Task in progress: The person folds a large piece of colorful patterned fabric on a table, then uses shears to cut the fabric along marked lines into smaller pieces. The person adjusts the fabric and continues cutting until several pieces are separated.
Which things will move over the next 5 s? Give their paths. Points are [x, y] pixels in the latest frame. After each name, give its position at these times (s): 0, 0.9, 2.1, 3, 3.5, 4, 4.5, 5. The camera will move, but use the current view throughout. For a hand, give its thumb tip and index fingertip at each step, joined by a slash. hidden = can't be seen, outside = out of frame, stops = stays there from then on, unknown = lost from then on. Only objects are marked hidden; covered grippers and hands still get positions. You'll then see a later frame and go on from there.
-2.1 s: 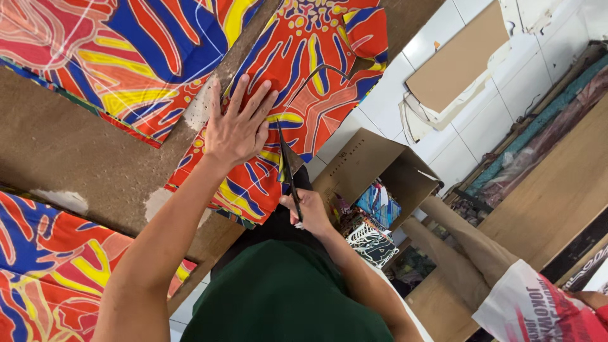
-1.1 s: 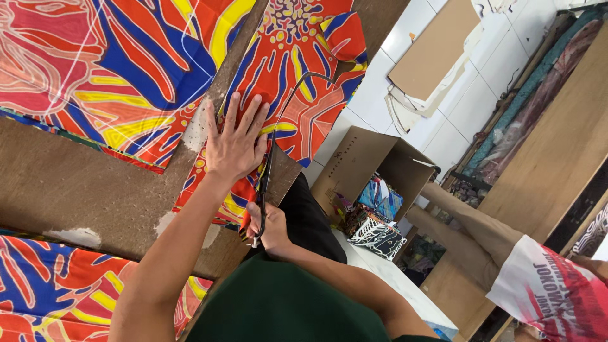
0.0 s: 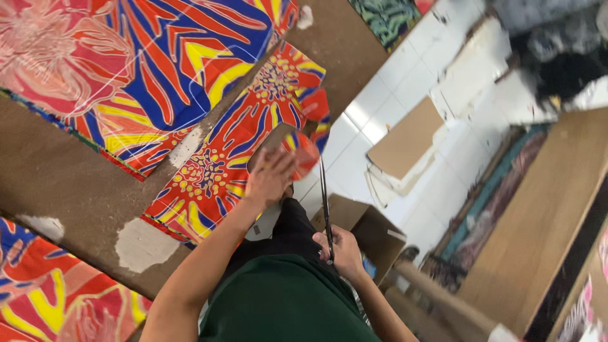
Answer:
black tailor's shears: [326, 214] [302, 222] [287, 225] [296, 197] [277, 225] [268, 231] [264, 229] [249, 236]
narrow floral fabric piece with neckline notch: [236, 135] [236, 135] [236, 135] [240, 157] [233, 146] [227, 152] [224, 158] [227, 162]
curved floral fabric offcut: [300, 155] outside hidden hidden hidden hidden hidden hidden
wide floral fabric offcut: hidden [205, 264] [205, 264] [205, 264] [216, 256] [218, 262] [217, 261] [216, 256]
left hand: [289, 182]/[299, 160] outside [240, 272]/[218, 270] [232, 246]/[215, 244] [243, 257]/[257, 241] [242, 251]/[255, 246] stops
right hand: [316, 234]/[322, 243] [314, 244]/[327, 240] [308, 243]/[321, 231] [315, 209]/[324, 197] [290, 231]/[303, 220] [284, 238]/[297, 226] [284, 234]/[297, 223] [266, 241]/[281, 229]

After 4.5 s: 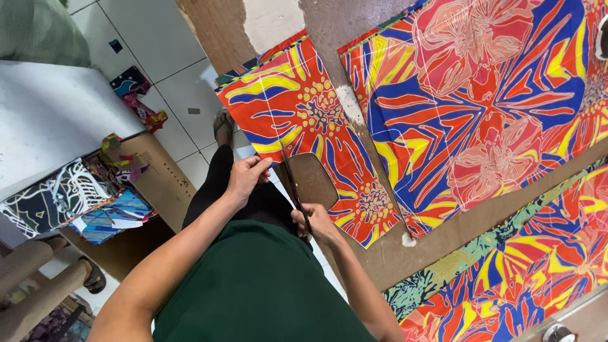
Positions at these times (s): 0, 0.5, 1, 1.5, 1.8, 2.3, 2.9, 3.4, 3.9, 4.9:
black tailor's shears: [292, 186] [289, 172] [286, 154] [284, 144] [281, 132] [282, 117] [283, 187] [307, 174] [279, 190] [277, 131]
narrow floral fabric piece with neckline notch: [334, 141] [334, 145] [336, 146] [337, 150] [338, 149] [341, 150] [324, 152] [346, 171] [381, 163] [392, 169]
wide floral fabric offcut: [249, 122] [252, 121] [253, 119] [255, 118] [255, 116] [259, 118] [61, 129] hidden hidden hidden
thin floral fabric strip: hidden hidden hidden hidden hidden hidden hidden hidden [325, 73] [325, 91]
left hand: [268, 158]/[270, 168] [270, 159]/[272, 168] [271, 160]/[272, 170] [272, 161]/[273, 171] [273, 161]/[275, 169] [276, 162]/[276, 172] [57, 125]/[30, 118] [295, 133]/[323, 119] [302, 110]/[313, 105] [311, 108]/[300, 110]
right hand: [290, 209]/[296, 219] [286, 191]/[293, 204] [282, 177]/[289, 192] [280, 161]/[287, 178] [276, 147]/[283, 164] [277, 139]/[286, 156] [277, 209]/[297, 213] [279, 191]/[273, 197] [262, 189]/[241, 190] [266, 133]/[244, 141]

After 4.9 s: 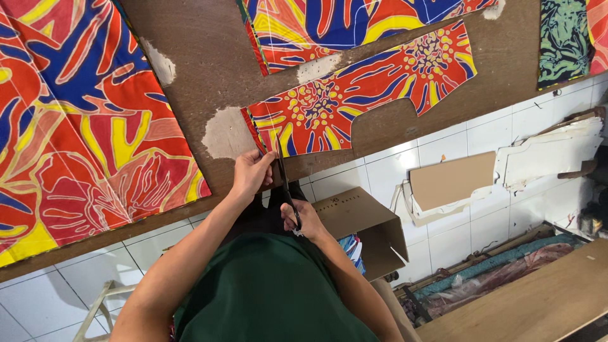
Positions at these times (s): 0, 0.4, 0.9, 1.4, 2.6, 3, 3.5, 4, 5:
black tailor's shears: [286, 188] [287, 188] [283, 171] [278, 160] [378, 163] [485, 77] [493, 60] [506, 58] [506, 58]
narrow floral fabric piece with neckline notch: [366, 87] [365, 87] [363, 86] [359, 91] [385, 124] [385, 124] [385, 124] [361, 133] [319, 144]
left hand: [272, 151]/[272, 163] [269, 152]/[269, 163] [267, 154]/[267, 164] [265, 158]/[266, 168] [243, 245]/[244, 235] [289, 242]/[291, 229] [285, 214]/[281, 207] [294, 196]/[294, 188] [286, 157]/[281, 152]
right hand: [282, 205]/[286, 218] [284, 208]/[290, 222] [277, 189]/[285, 205] [269, 179]/[279, 192] [365, 180]/[385, 183] [474, 93]/[494, 104] [476, 88]/[490, 90] [432, 102]/[444, 95] [375, 115]/[378, 102]

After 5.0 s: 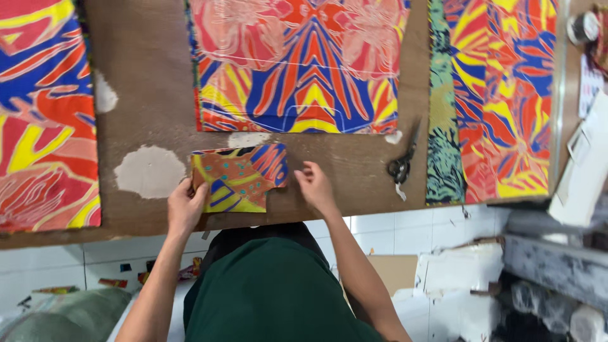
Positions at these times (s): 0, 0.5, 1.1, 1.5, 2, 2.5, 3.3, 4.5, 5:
narrow floral fabric piece with neckline notch: [239, 178] [249, 179] [436, 148] [488, 152] [463, 160] stops
large chalk-marked floral fabric panel: [309, 24] [309, 24] [309, 24] [309, 24] [309, 24] [318, 18] [315, 34] [331, 71] [331, 71]
right hand: [297, 172]/[304, 165] [285, 174]/[294, 167] [493, 163]/[492, 154] [508, 193]/[508, 190] [401, 179]/[417, 164] [386, 136]/[408, 128] [383, 142]/[393, 134] outside outside

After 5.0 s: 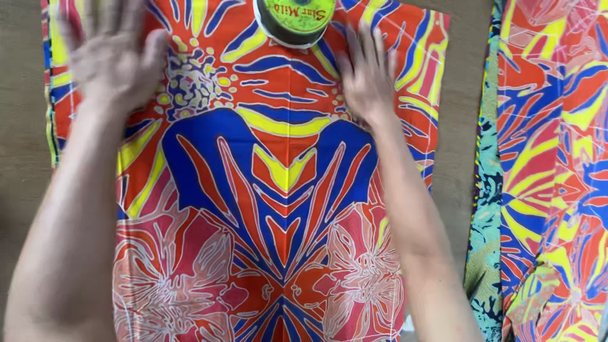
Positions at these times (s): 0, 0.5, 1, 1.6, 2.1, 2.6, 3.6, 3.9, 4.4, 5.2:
left hand: [165, 39]/outside [232, 46]/[223, 10] [145, 33]/[123, 7] [90, 262]/[50, 226] outside outside outside outside outside outside
right hand: [350, 51]/[368, 19] [334, 48]/[342, 19] [395, 42]/[417, 25] [371, 230]/[401, 212] outside outside outside outside outside outside

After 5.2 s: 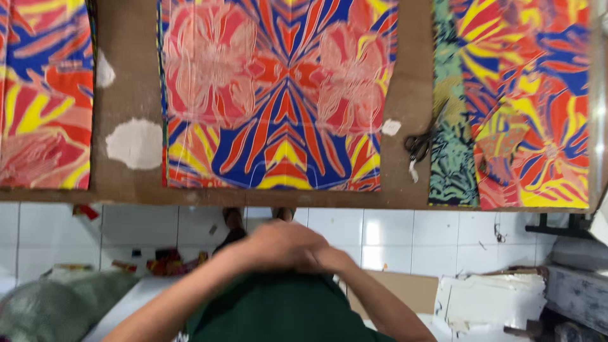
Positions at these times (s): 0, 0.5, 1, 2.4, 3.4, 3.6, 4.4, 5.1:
large chalk-marked floral fabric panel: [285, 70] [287, 83] [289, 83] [288, 82] [289, 41] [295, 41] [294, 82] [290, 81]
left hand: [302, 262]/[315, 246] [198, 180]/[191, 182] [180, 182]/[173, 187] [257, 193]/[257, 173] [105, 54]/[120, 53] [102, 72]/[121, 73] [187, 192]/[194, 185] [201, 196]/[201, 186]
right hand: [274, 258]/[265, 244] [337, 197]/[340, 199] [340, 194]/[343, 196] [363, 173]/[358, 170] [471, 87]/[460, 83] [475, 106]/[461, 99] [376, 193]/[367, 188] [372, 191]/[364, 186]

